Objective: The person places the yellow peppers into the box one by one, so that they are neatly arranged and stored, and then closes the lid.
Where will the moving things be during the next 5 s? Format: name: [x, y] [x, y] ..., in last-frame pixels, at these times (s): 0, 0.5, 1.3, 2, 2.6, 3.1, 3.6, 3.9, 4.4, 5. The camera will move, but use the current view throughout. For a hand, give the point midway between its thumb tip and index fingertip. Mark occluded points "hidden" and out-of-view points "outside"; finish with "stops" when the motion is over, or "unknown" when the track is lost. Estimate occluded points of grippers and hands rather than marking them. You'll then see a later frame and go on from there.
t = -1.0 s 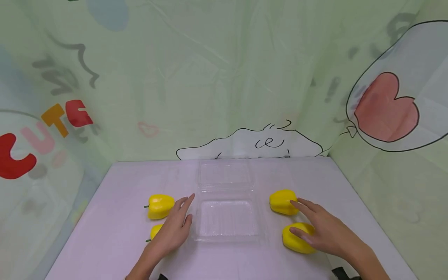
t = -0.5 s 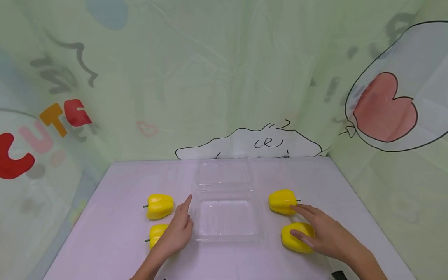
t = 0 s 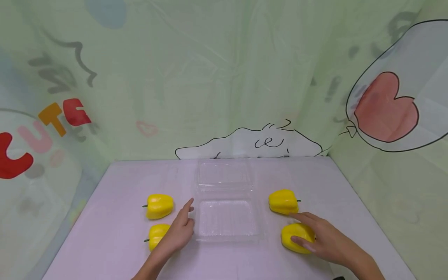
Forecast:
yellow bell pepper: [298, 238] [298, 238] [298, 237] [297, 238] [297, 236] [295, 233] [297, 232] [295, 228] [287, 223] [279, 220]
right hand: [298, 226] [300, 231] [303, 235] [303, 236] [303, 233] [303, 231] [304, 230] [302, 226] [295, 221] [287, 218]

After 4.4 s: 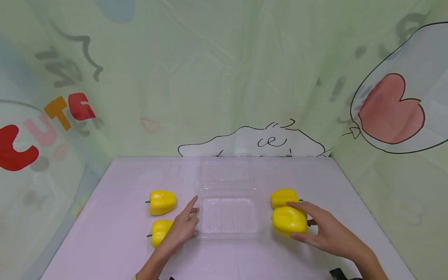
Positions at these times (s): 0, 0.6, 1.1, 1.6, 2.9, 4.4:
yellow bell pepper: [290, 222] [282, 218] [274, 215] [268, 214] [253, 213] [247, 220]
right hand: [298, 220] [290, 217] [284, 213] [277, 212] [263, 212] [256, 218]

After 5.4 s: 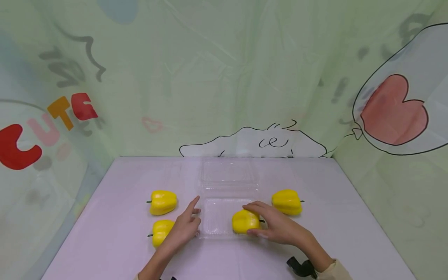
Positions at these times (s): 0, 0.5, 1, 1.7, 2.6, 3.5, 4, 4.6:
right hand: [255, 219] [255, 219] [254, 218] [275, 205] [301, 195] stops

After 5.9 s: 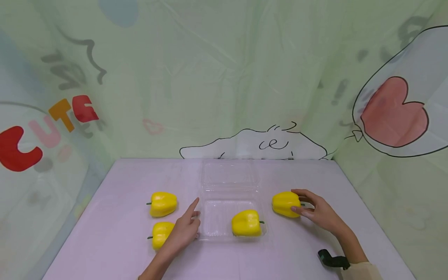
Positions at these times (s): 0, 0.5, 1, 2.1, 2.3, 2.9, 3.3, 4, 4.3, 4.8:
yellow bell pepper: [286, 205] [285, 203] [279, 198] [257, 197] [255, 196] [251, 196] [248, 196] stops
right hand: [301, 199] [300, 196] [294, 192] [272, 191] [269, 191] [265, 190] [263, 191] stops

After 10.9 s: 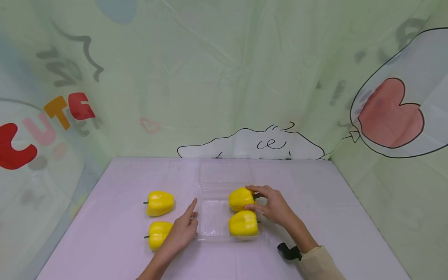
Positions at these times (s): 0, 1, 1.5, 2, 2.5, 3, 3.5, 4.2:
right hand: [256, 197] [254, 197] [253, 196] [254, 196] [261, 195] [267, 202] [269, 204] [270, 205]

